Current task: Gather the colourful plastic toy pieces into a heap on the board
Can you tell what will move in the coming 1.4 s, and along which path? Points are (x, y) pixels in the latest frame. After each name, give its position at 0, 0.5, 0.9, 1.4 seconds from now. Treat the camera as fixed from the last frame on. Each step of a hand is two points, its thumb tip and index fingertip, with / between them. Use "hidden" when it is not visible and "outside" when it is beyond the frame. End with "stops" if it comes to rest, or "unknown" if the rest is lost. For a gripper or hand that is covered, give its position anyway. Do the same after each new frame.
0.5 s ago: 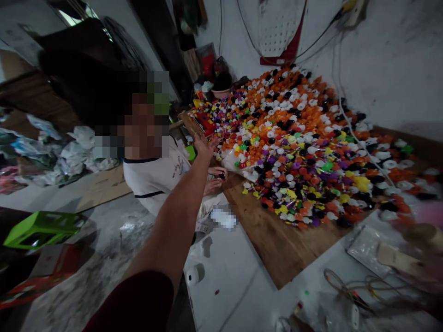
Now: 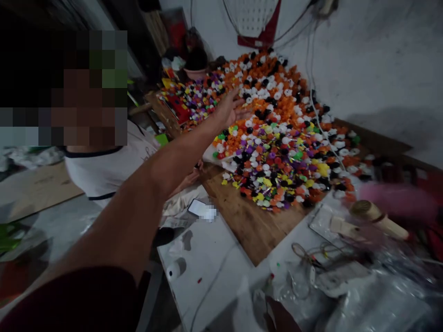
left hand: (231, 99)/(234, 100) (243, 206)/(245, 211) (225, 291)/(225, 293) (214, 232)/(213, 232)

